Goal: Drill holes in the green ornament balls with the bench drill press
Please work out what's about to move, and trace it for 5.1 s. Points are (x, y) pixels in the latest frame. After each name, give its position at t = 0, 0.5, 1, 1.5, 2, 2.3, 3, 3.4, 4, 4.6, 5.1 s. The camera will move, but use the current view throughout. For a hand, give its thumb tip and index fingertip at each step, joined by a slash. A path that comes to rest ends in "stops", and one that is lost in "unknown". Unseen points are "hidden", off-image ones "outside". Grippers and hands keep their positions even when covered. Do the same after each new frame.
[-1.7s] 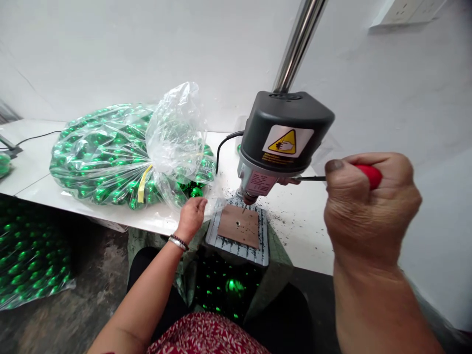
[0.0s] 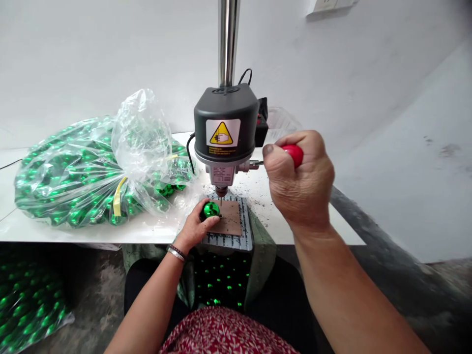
drill press lever with red knob: (292, 155) (291, 156) (290, 156) (292, 158) (291, 176) (288, 183) (277, 209) (292, 144) (296, 149) stops
green ornament ball: (210, 211) (212, 213) (218, 213) (222, 212) (222, 212) (221, 213) (221, 213) (217, 218) hidden hidden hidden
green ornament ball: hidden hidden hidden hidden hidden hidden hidden hidden hidden (198, 209) (216, 210)
left hand: (217, 217)/(210, 200) (216, 218)/(211, 203) (222, 221)/(221, 202) (225, 222)/(225, 202) (227, 223)/(224, 204) (226, 223)/(225, 207) (227, 223)/(225, 209) (225, 229)/(225, 211) (184, 186)/(183, 178) (199, 209)/(200, 201) (221, 218)/(217, 204)
right hand: (267, 144)/(275, 154) (266, 143)/(272, 154) (264, 145)/(271, 155) (268, 148)/(275, 156) (265, 165)/(274, 173) (266, 172)/(273, 180) (260, 198)/(262, 201) (267, 134)/(275, 142) (265, 141)/(276, 147) (268, 146)/(276, 151) (271, 143)/(275, 152)

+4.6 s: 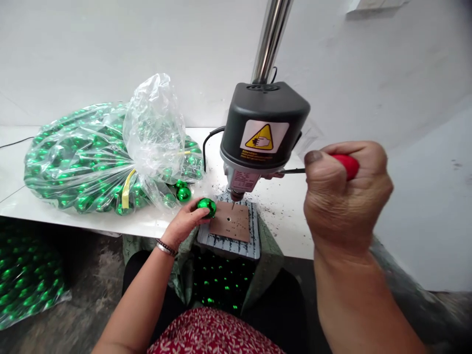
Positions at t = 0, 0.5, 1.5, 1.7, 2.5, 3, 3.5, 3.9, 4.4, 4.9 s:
drill press lever with red knob: (344, 166) (343, 166) (329, 201) (324, 210) (341, 166) (341, 165) (338, 164) (334, 154) (337, 156) (335, 186)
green ornament ball: (206, 208) (224, 212) (227, 216) (226, 214) (228, 214) (225, 209) (223, 211) (224, 210) (229, 214) (231, 214)
left hand: (209, 209)/(209, 200) (228, 221)/(225, 205) (230, 226)/(228, 207) (229, 225)/(228, 208) (233, 220)/(230, 208) (229, 211)/(226, 200) (227, 212)/(226, 203) (227, 211)/(225, 200) (232, 222)/(229, 204) (235, 222)/(230, 205)
right hand: (312, 155)/(316, 161) (314, 151)/(313, 162) (298, 182)/(306, 197) (293, 191)/(300, 202) (307, 151)/(314, 161) (304, 152)/(315, 161) (303, 148)/(316, 160) (306, 137)/(309, 152) (302, 142)/(307, 153) (301, 169)/(311, 178)

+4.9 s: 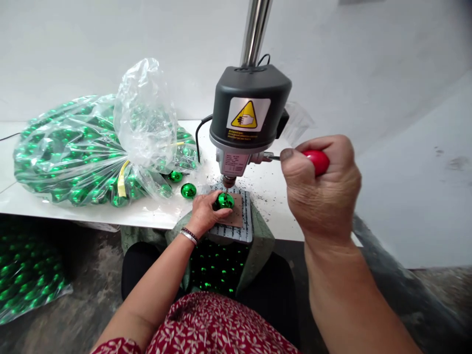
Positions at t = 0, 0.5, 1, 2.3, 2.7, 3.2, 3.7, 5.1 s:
drill press lever with red knob: (316, 162) (309, 176) (302, 190) (321, 145) (318, 149) (316, 148) (316, 149) (309, 176)
green ornament ball: (189, 191) (189, 191) (189, 191) (188, 191) (193, 193) (218, 201) (221, 203) (224, 204)
left hand: (229, 210)/(224, 194) (228, 211)/(224, 195) (229, 211)/(224, 195) (183, 189)/(182, 182) (196, 192)/(194, 189) (220, 205)/(221, 197) (224, 211)/(222, 196) (227, 213)/(226, 195)
right hand: (285, 148)/(295, 157) (283, 163)/(292, 170) (279, 175)/(283, 182) (291, 134)/(297, 141) (292, 131)/(296, 145) (290, 132)/(294, 144) (288, 134)/(294, 146) (283, 159)/(289, 170)

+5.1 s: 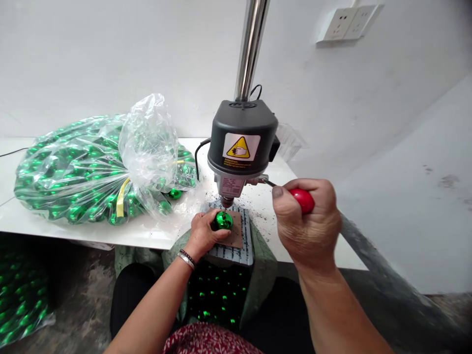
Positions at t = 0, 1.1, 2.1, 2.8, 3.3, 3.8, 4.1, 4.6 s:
drill press lever with red knob: (302, 202) (290, 223) (310, 174) (311, 179) (310, 180) (306, 179) (306, 179) (307, 186)
green ornament ball: (223, 222) (223, 222) (221, 245) hidden hidden hidden hidden hidden
green ornament ball: (176, 193) (176, 193) (176, 193) (190, 204) (202, 214) (214, 217) (218, 218) (223, 221)
left hand: (226, 231)/(224, 213) (226, 232)/(224, 214) (225, 263)/(223, 232) (177, 194)/(180, 191) (205, 221)/(205, 206) (219, 222)/(217, 214) (221, 227)/(217, 209) (224, 231)/(222, 211)
right hand: (277, 185)/(282, 195) (267, 208)/(273, 211) (283, 161)/(290, 168) (283, 165)/(289, 175) (284, 164)/(289, 173) (279, 164)/(286, 173) (278, 163)/(285, 173) (280, 170)/(286, 180)

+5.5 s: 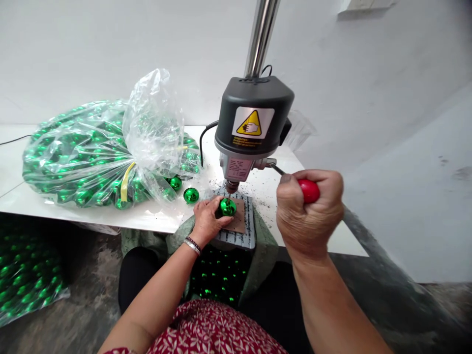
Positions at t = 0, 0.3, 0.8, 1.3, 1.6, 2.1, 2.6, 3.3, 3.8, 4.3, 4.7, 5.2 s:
drill press lever with red knob: (308, 191) (301, 199) (315, 173) (321, 153) (321, 157) (322, 158) (318, 159) (321, 159) (320, 162) (319, 165) (315, 175) (305, 194)
green ornament ball: (226, 208) (226, 208) (226, 207) (221, 249) hidden hidden hidden hidden hidden hidden hidden hidden
green ornament ball: (191, 196) (191, 196) (191, 196) (191, 196) (191, 196) (191, 200) (210, 202) (225, 212) stops
left hand: (228, 218)/(224, 198) (229, 218)/(225, 199) (229, 218)/(226, 201) (211, 224)/(210, 210) (187, 202)/(188, 191) (193, 207)/(188, 194) (216, 204)/(213, 199) (225, 221)/(225, 200) (229, 216)/(227, 202) stops
right hand: (285, 175)/(292, 182) (280, 182)/(285, 189) (287, 162)/(293, 170) (292, 138)/(298, 149) (292, 141)/(297, 152) (293, 143)/(299, 154) (293, 142)/(296, 154) (299, 140)/(298, 155) (296, 142)/(297, 156) (293, 148)/(297, 159) (288, 162)/(296, 174) (284, 178)/(287, 185)

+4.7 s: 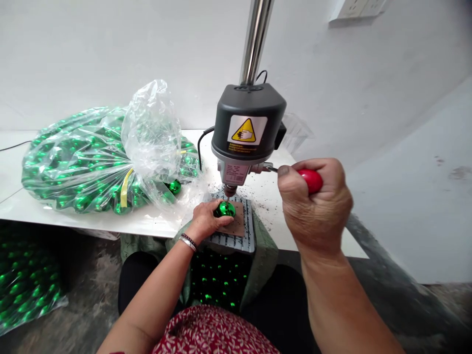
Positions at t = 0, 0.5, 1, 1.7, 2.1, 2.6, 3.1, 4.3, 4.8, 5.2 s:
drill press lever with red knob: (310, 181) (301, 199) (293, 211) (317, 160) (316, 166) (314, 167) (313, 169) (310, 168) (310, 115) (309, 116)
green ornament ball: (226, 211) (226, 213) (226, 211) (210, 259) hidden hidden hidden hidden hidden hidden
green ornament ball: (175, 187) (175, 187) (175, 187) (175, 187) (178, 187) (193, 203) (197, 203) (218, 209) (220, 209) (224, 210)
left hand: (231, 219)/(228, 206) (231, 219)/(227, 207) (231, 220)/(228, 209) (197, 205)/(198, 198) (183, 192)/(175, 186) (196, 206)/(193, 204) (201, 204)/(200, 198) (220, 210)/(217, 198) (220, 210)/(217, 199) (224, 216)/(222, 201)
right hand: (283, 168)/(291, 179) (280, 183)/(283, 190) (274, 196)/(276, 201) (288, 148)/(295, 157) (288, 153)/(295, 160) (288, 154)/(293, 161) (288, 155)/(294, 163) (286, 151)/(288, 161) (279, 106)/(298, 124) (282, 106)/(300, 124)

